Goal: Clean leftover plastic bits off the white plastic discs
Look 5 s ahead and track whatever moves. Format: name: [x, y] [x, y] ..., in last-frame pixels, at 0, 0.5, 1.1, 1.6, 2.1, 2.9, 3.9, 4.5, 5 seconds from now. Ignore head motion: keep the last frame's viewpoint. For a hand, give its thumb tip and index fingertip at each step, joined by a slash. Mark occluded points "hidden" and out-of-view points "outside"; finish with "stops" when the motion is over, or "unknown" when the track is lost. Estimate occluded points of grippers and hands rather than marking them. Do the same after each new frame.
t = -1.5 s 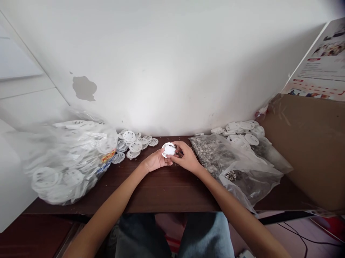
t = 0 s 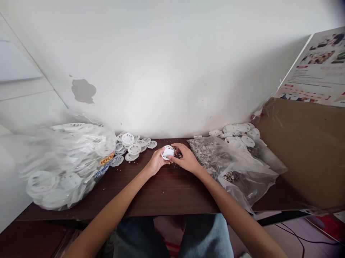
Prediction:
left hand: [166, 147]/[172, 151] [166, 147]/[171, 148] [166, 147]/[172, 148] [166, 148]/[171, 141] [165, 148]/[170, 145] [165, 149]/[170, 146] [166, 150]/[171, 148] [164, 149]/[168, 146] [163, 148]/[168, 145]
right hand: [170, 157]/[172, 147] [174, 152]/[175, 155] [174, 151]/[176, 156] [174, 151]/[176, 156] [173, 152]/[175, 157] [173, 154]/[174, 159] [174, 155]/[174, 158] [172, 155]/[177, 159] [171, 155]/[175, 160]

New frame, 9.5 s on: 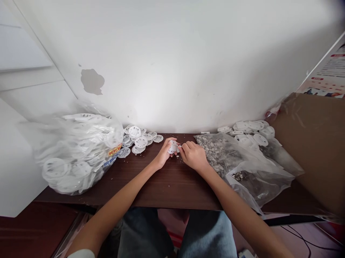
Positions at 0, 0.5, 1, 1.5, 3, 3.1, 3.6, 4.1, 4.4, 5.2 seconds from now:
white plastic disc: [172, 147] [174, 146] [174, 145] [174, 147] [170, 164] stops
thin metal pick: [178, 144] [179, 145] [179, 145] [184, 141] [174, 158] [174, 159] [174, 160] [174, 160] [174, 162] [173, 163]
left hand: [171, 141]/[176, 140] [173, 143]/[177, 137] [174, 142]/[176, 138] [178, 152]/[175, 137] [173, 174]/[174, 157] [174, 173]/[175, 159] [173, 170]/[174, 159] [174, 171]/[174, 160] [173, 171]/[174, 161] [173, 171]/[172, 162]
right hand: [180, 148]/[184, 151] [180, 149]/[183, 152] [181, 148]/[184, 153] [185, 143]/[190, 149] [175, 161]/[177, 162] [176, 162]/[176, 162] stops

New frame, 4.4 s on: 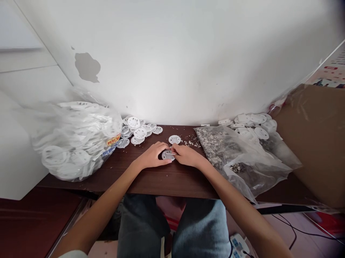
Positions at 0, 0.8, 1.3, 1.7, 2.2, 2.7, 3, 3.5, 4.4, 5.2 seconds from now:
white plastic disc: [168, 156] [168, 156] [168, 156] [168, 156] [168, 156] [168, 156] [170, 155] [170, 150] [164, 164] [165, 165]
thin metal pick: [172, 153] [171, 154] [173, 150] [173, 149] [172, 152] [171, 152] [173, 149] [176, 149] [172, 176] [168, 174]
left hand: [171, 161]/[172, 152] [171, 162]/[171, 153] [171, 162]/[171, 153] [171, 163]/[171, 152] [171, 163]/[171, 152] [172, 165]/[173, 151] [172, 166]/[175, 150] [164, 153]/[168, 152] [160, 173]/[162, 170] [162, 172]/[162, 171]
right hand: [176, 155]/[175, 154] [176, 155]/[175, 155] [174, 154]/[175, 153] [175, 154]/[175, 153] [174, 156]/[174, 156] [174, 155]/[175, 156] [173, 152]/[176, 153] [174, 148]/[173, 148] [173, 171]/[169, 169] [169, 171]/[172, 171]

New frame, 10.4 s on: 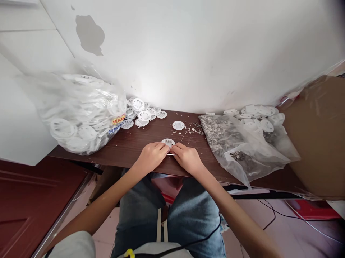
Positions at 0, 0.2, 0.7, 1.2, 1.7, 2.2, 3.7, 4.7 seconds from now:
white plastic disc: [168, 145] [169, 145] [168, 145] [169, 145] [169, 145] [172, 146] [168, 149] [166, 151]
thin metal pick: [171, 154] [172, 155] [171, 155] [170, 156] [171, 157] [176, 152] [171, 143] [169, 147]
left hand: [166, 151]/[166, 153] [167, 151]/[166, 152] [166, 151]/[167, 153] [166, 152]/[169, 152] [167, 151]/[168, 152] [170, 150]/[174, 145] [171, 147]/[174, 145] [172, 149]/[173, 149]
right hand: [174, 153]/[172, 152] [176, 152]/[172, 153] [175, 152]/[173, 153] [175, 151]/[173, 154] [176, 152]/[174, 155] [178, 148]/[175, 146] [176, 148]/[176, 150] [174, 150]/[176, 153]

